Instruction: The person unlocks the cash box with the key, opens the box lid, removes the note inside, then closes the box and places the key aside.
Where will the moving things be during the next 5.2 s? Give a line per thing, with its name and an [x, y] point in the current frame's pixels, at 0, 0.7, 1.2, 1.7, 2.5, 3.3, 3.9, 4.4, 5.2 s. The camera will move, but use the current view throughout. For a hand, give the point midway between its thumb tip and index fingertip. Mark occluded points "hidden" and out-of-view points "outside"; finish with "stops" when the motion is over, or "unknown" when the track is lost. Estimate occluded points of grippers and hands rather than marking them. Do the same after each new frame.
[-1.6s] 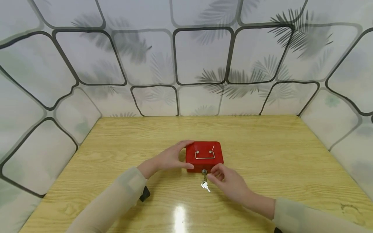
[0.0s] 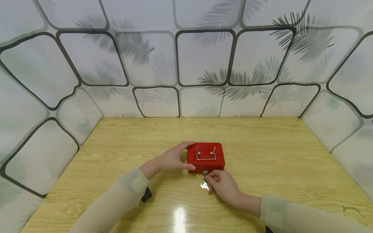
right hand: [205, 179] [206, 178] [207, 179] [206, 179] [208, 179] [222, 166] [222, 151] [216, 155] [216, 156]

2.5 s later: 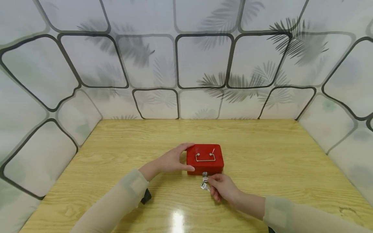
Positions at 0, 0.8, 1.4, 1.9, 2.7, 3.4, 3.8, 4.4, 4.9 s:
red cash box lid: [205, 155] [205, 155] [205, 155] [205, 156] [205, 156] [205, 154] [205, 152] [205, 148] [205, 143]
left hand: [195, 155] [195, 156] [195, 156] [194, 157] [195, 156] [194, 153] [194, 150] [194, 146] [193, 141]
right hand: [207, 180] [221, 167] [221, 152] [215, 156] [215, 157] [215, 154] [215, 150] [216, 145] [215, 140]

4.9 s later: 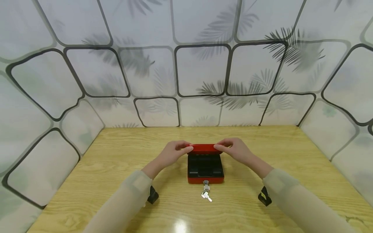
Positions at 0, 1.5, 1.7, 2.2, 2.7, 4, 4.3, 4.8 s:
left hand: [193, 147] [193, 135] [192, 134] [184, 140] [187, 164] [192, 165] stops
right hand: [215, 147] [215, 136] [216, 135] [227, 135] [217, 152] [203, 169] stops

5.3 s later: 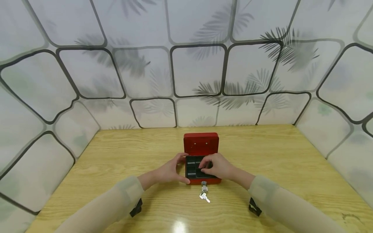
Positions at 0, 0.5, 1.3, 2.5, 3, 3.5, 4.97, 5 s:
black coin tray: [202, 167] [202, 166] [220, 159] [238, 144] [234, 141] stops
right hand: [201, 170] [201, 169] [219, 162] [236, 146] [232, 142] [230, 143] [204, 161] [203, 161]

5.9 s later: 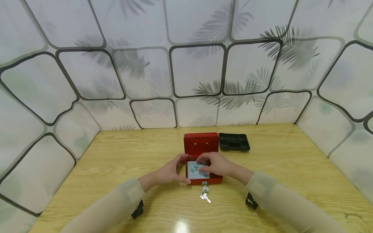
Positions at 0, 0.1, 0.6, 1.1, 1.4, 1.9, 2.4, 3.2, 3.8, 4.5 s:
folded blue-green portrait banknote: [198, 170] [198, 170] [198, 171] [199, 170] [200, 170] [203, 171] [204, 171] [206, 165] [226, 162] [240, 160]
right hand: [197, 166] [197, 166] [197, 167] [196, 165] [196, 164] [196, 165] [196, 165] [199, 155] [218, 152] [232, 150]

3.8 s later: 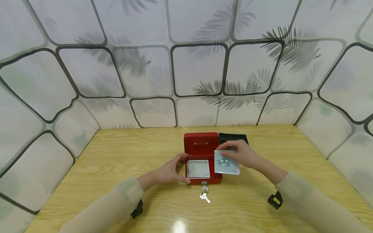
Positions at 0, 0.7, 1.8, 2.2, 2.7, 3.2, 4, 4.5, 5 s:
folded blue-green portrait banknote: [227, 162] [240, 161] [236, 164] [238, 162] stops
right hand: [219, 152] [232, 150] [228, 157] [226, 153] [205, 161] [197, 166] stops

